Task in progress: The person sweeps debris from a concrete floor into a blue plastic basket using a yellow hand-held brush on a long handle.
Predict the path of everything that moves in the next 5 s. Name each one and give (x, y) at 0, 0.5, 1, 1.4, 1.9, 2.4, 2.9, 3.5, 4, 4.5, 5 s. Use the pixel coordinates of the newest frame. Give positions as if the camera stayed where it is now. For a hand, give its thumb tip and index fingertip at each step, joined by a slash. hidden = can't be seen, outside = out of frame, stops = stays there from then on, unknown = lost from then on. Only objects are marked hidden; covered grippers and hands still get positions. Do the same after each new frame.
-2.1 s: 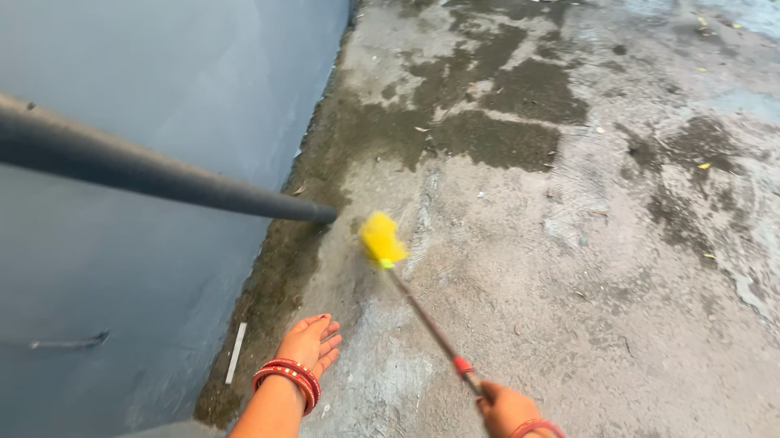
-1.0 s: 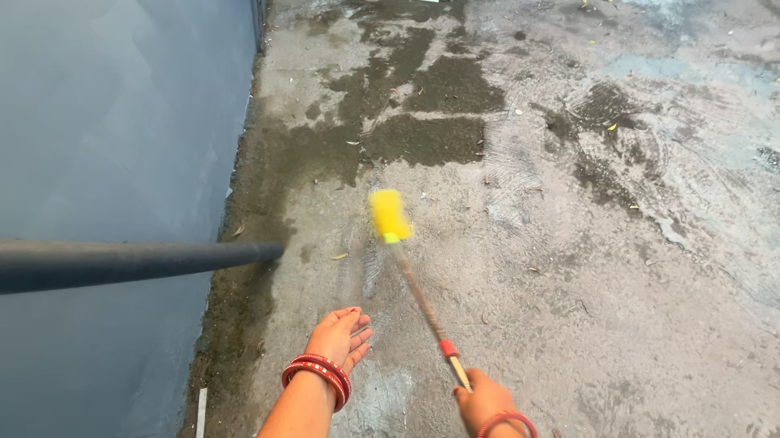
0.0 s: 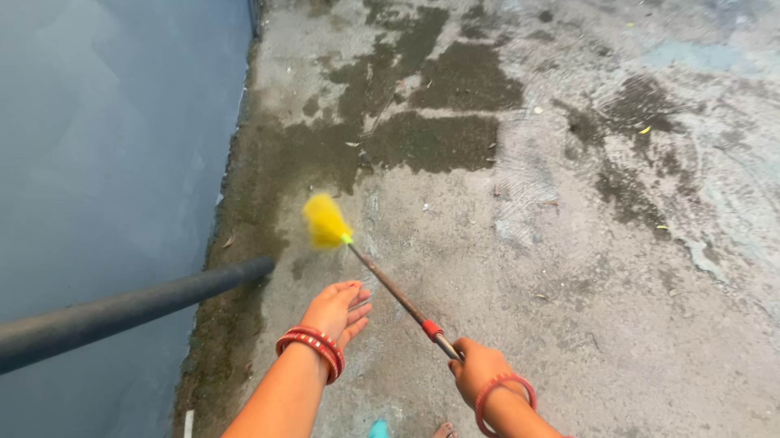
yellow long-handled brush: (380, 276) (469, 274) (294, 282) (313, 295) (442, 297) (430, 302) (446, 360) (454, 334) (477, 348) (430, 424) outside
left hand: (353, 287)/(359, 286) (345, 288)/(350, 291) (262, 280)/(271, 282) (257, 294)/(264, 295) (324, 283)/(330, 283) (385, 319)/(393, 316) (406, 345)/(413, 341) (434, 355)/(436, 354) (423, 348)/(427, 347) (435, 366)/(437, 367) (445, 415)/(447, 413)
right hand: (453, 364)/(456, 355) (508, 363)/(512, 361) (364, 360)/(370, 349) (361, 370)/(369, 361) (439, 411)/(454, 407) (444, 396)/(454, 393) outside outside outside outside outside

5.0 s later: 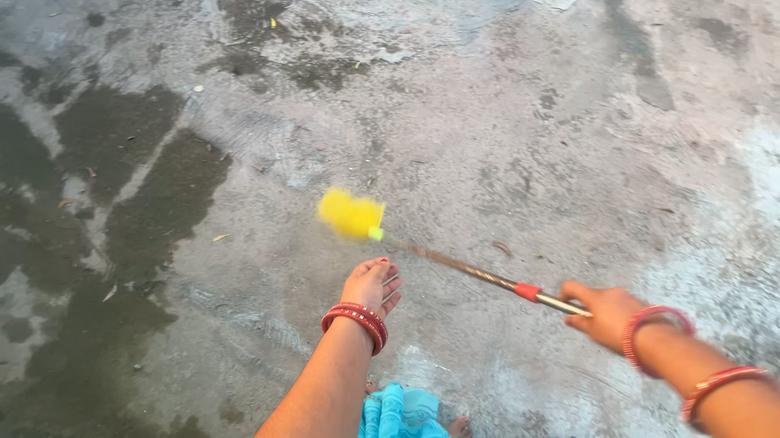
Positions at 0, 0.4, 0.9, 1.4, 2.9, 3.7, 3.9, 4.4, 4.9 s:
yellow long-handled brush: (439, 258) (519, 248) (584, 263) (495, 270) (724, 260) (514, 139) (538, 115) (678, 161) outside
left hand: (385, 260)/(387, 261) (424, 259)/(423, 260) (469, 260)/(468, 260) (467, 261)/(467, 261) (560, 208)/(558, 208) (559, 179)/(554, 198) (590, 168)/(586, 169) (710, 198)/(711, 209) (770, 269)/(764, 270)
right hand: (566, 319)/(566, 304) (627, 325)/(625, 309) (579, 361)/(583, 366) (511, 364)/(512, 365) (710, 331)/(705, 339) (649, 215)/(635, 202) (652, 210)/(655, 192) (760, 229)/(758, 220) outside

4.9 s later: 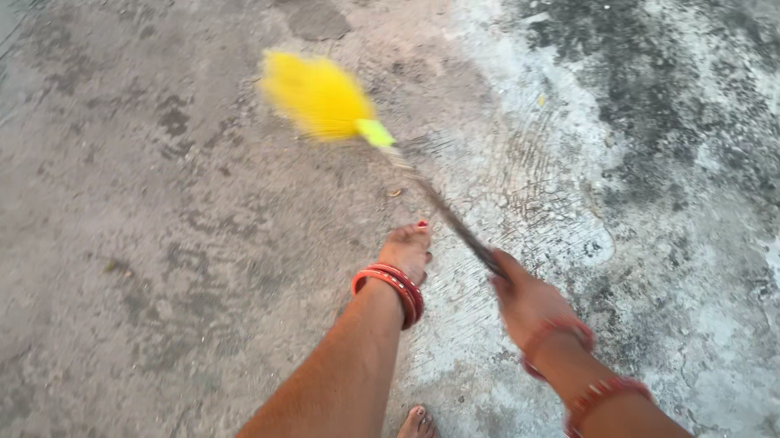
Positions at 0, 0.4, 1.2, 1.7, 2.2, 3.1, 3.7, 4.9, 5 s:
yellow long-handled brush: (439, 204) (524, 315) (643, 295) (468, 271) (610, 228) (687, 132) (588, 97) (707, 22) (736, 44)
left hand: (431, 228)/(431, 229) (422, 214)/(418, 213) (459, 214)/(455, 215) (465, 188)/(461, 192) (470, 146)/(466, 149) (516, 51)/(508, 62) (579, 8)/(588, 13) outside outside
right hand: (495, 281)/(494, 256) (585, 392)/(577, 370) (653, 357)/(663, 343) (531, 325)/(519, 302) (639, 290)/(638, 275) (699, 185)/(696, 182) (652, 146)/(633, 147) (746, 87)/(742, 85) (766, 99)/(765, 103)

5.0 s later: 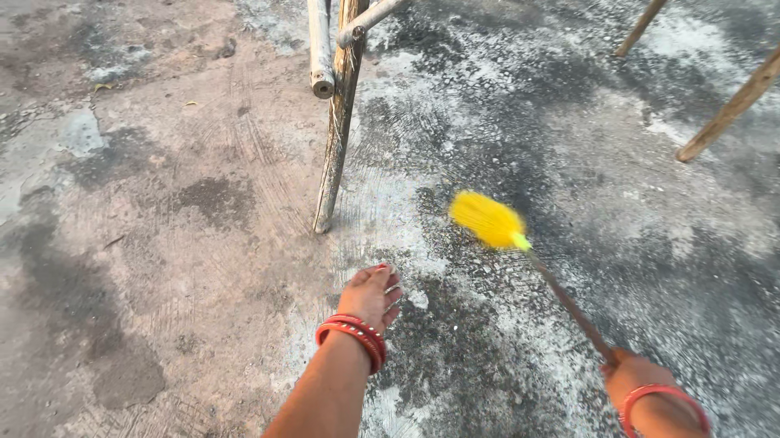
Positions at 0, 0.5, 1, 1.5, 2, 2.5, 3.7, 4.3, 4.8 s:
yellow long-handled brush: (561, 296) (489, 293) (614, 263) (473, 227) (513, 201) (470, 150) (435, 274) (331, 260) (306, 267)
left hand: (387, 267)/(387, 270) (421, 254)/(423, 261) (483, 221)/(482, 228) (439, 193)/(439, 200) (385, 174)/(387, 180) (384, 157)/(385, 162) (330, 234)/(329, 241) (206, 312)/(215, 314) (224, 276)/(230, 279)
right hand: (606, 367)/(611, 361) (557, 363)/(557, 356) (638, 316)/(637, 317) (529, 268)/(528, 259) (525, 244)/(526, 243) (515, 178)/(508, 176) (447, 303)/(454, 310) (366, 296)/(365, 298) (338, 290)/(339, 292)

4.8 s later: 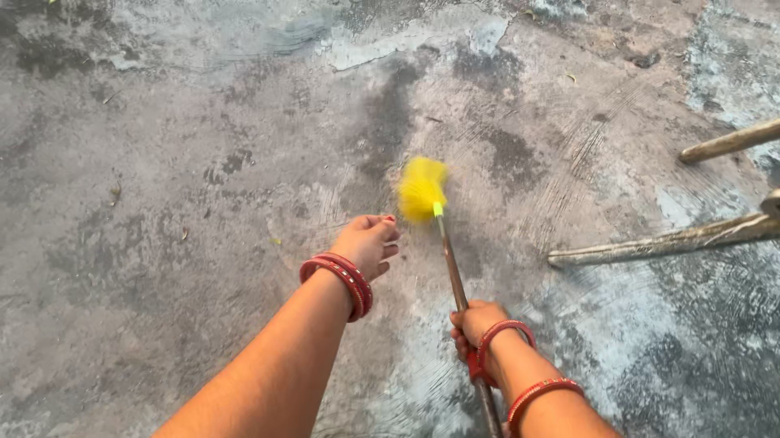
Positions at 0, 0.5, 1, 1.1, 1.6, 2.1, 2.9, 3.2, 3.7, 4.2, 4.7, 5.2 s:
yellow long-handled brush: (451, 268) (564, 251) (494, 183) (518, 173) (564, 222) (431, 156) (367, 141) (459, 145) (397, 137) (420, 169) (461, 141) (402, 156)
left hand: (392, 218)/(393, 220) (486, 169)/(481, 178) (485, 161)/(480, 167) (482, 160)/(480, 165) (464, 155)/(462, 160) (391, 123)/(395, 131) (329, 132)/(332, 138) (348, 139)/(351, 144) (363, 135)/(366, 142) (359, 167)/(360, 175) (359, 174)/(360, 182) (335, 162)/(336, 170)
right hand: (455, 315)/(454, 317) (518, 260)/(513, 261) (490, 232)/(486, 230) (514, 227)/(510, 225) (544, 253)/(545, 254) (444, 219)/(448, 200) (371, 194)/(370, 191) (453, 193)/(452, 190) (440, 181)/(432, 173) (502, 130)/(496, 127) (523, 114)/(527, 114) (473, 146)/(472, 147)

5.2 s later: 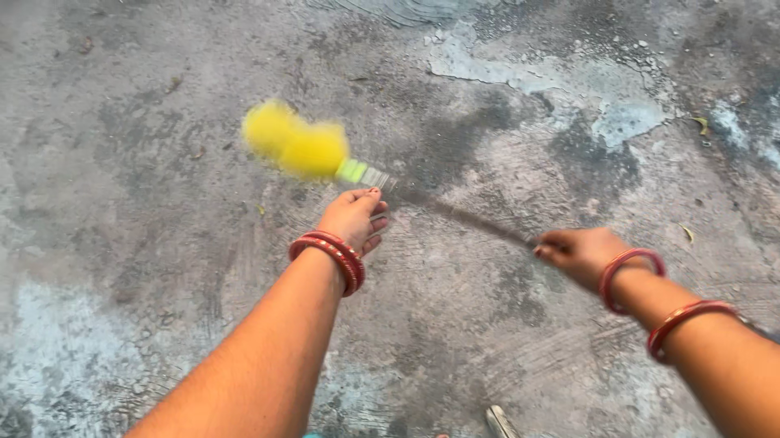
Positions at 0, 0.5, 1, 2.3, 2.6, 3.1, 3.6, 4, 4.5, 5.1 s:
yellow long-handled brush: (453, 213) (468, 190) (309, 227) (261, 105) (248, 45) (151, 124) (170, 54) (111, 121) (186, 53) (69, 115)
left hand: (376, 192)/(377, 196) (304, 152)/(310, 157) (219, 128)/(230, 133) (22, 75)/(51, 87) outside/(14, 67) (6, 72)/(24, 74) outside outside/(8, 49) outside/(19, 45) outside
right hand: (534, 250)/(535, 244) (529, 234)/(538, 237) (397, 243)/(412, 248) (307, 110)/(326, 113) (304, 62)/(323, 68) (195, 116)/(212, 118) (221, 79)/(242, 78) (157, 120)/(172, 121) (230, 102)/(246, 97) (124, 109)/(126, 109)

